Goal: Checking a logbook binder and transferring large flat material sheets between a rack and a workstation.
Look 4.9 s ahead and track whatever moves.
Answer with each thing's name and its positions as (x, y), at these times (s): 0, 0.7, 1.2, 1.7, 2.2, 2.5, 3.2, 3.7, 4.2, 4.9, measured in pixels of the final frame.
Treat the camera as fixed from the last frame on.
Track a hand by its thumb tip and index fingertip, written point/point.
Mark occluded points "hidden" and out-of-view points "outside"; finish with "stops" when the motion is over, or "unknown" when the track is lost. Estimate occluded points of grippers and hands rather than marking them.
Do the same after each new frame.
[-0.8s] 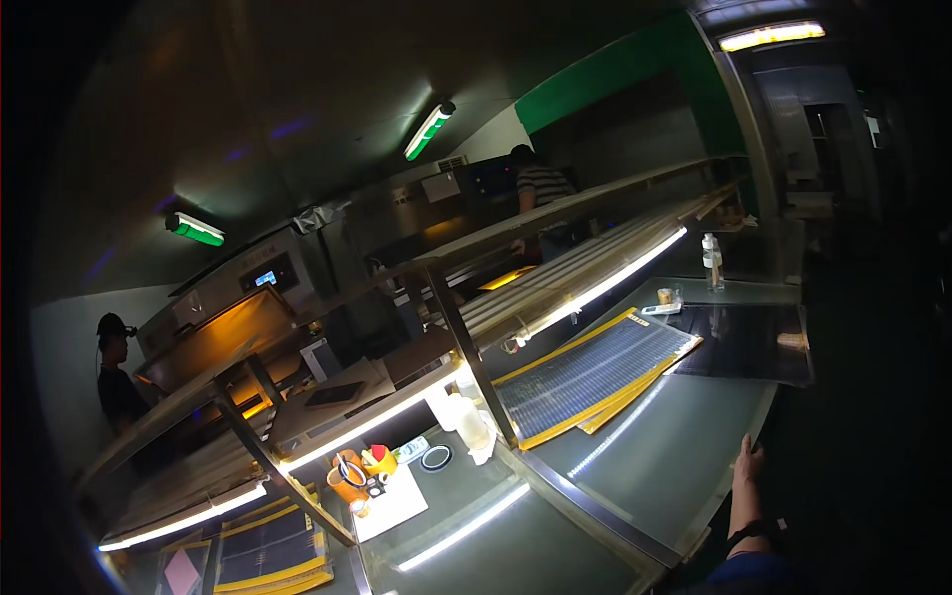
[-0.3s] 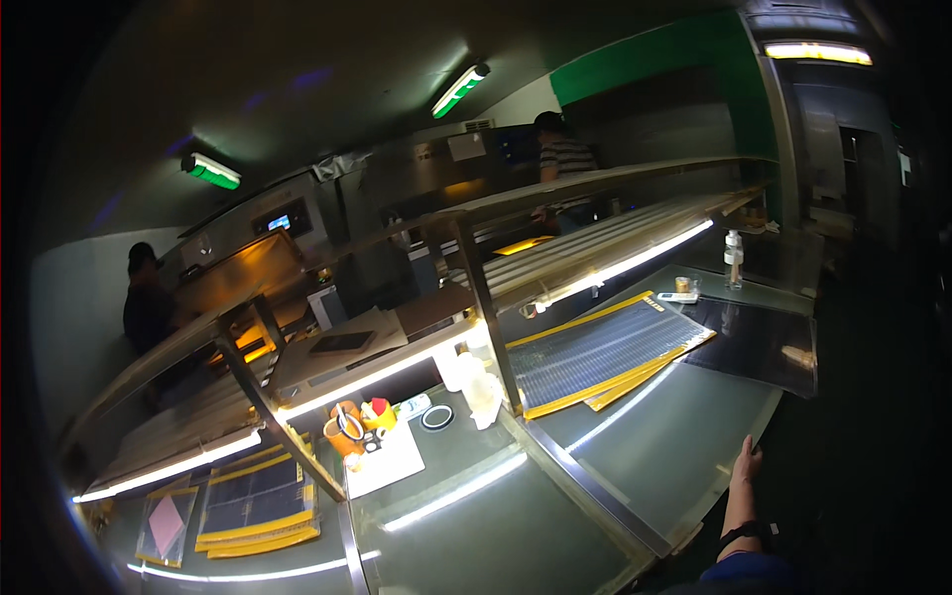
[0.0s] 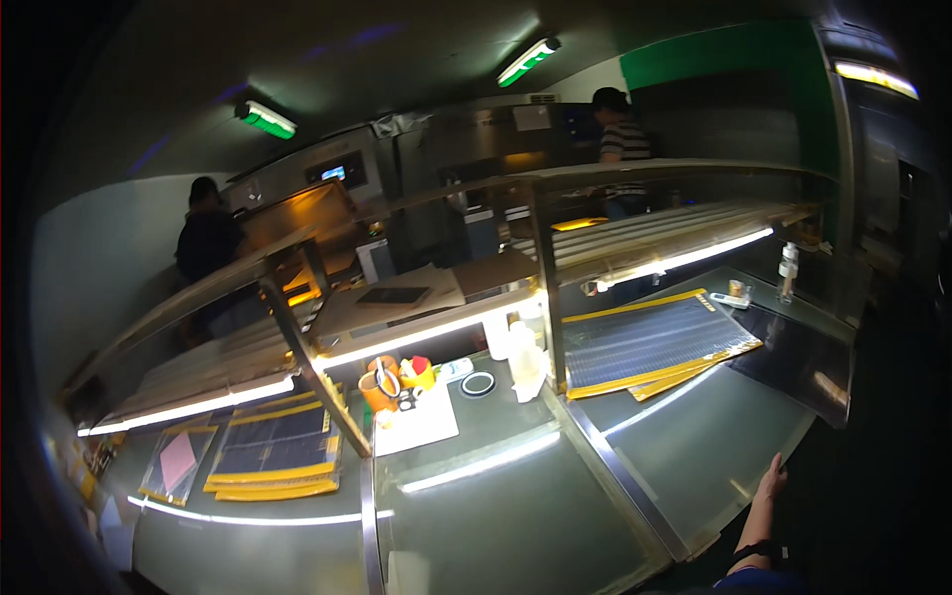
right hand: (777, 451)/(777, 460) (781, 438)/(797, 445) (756, 434)/(768, 425) (741, 445)/(755, 433) stops

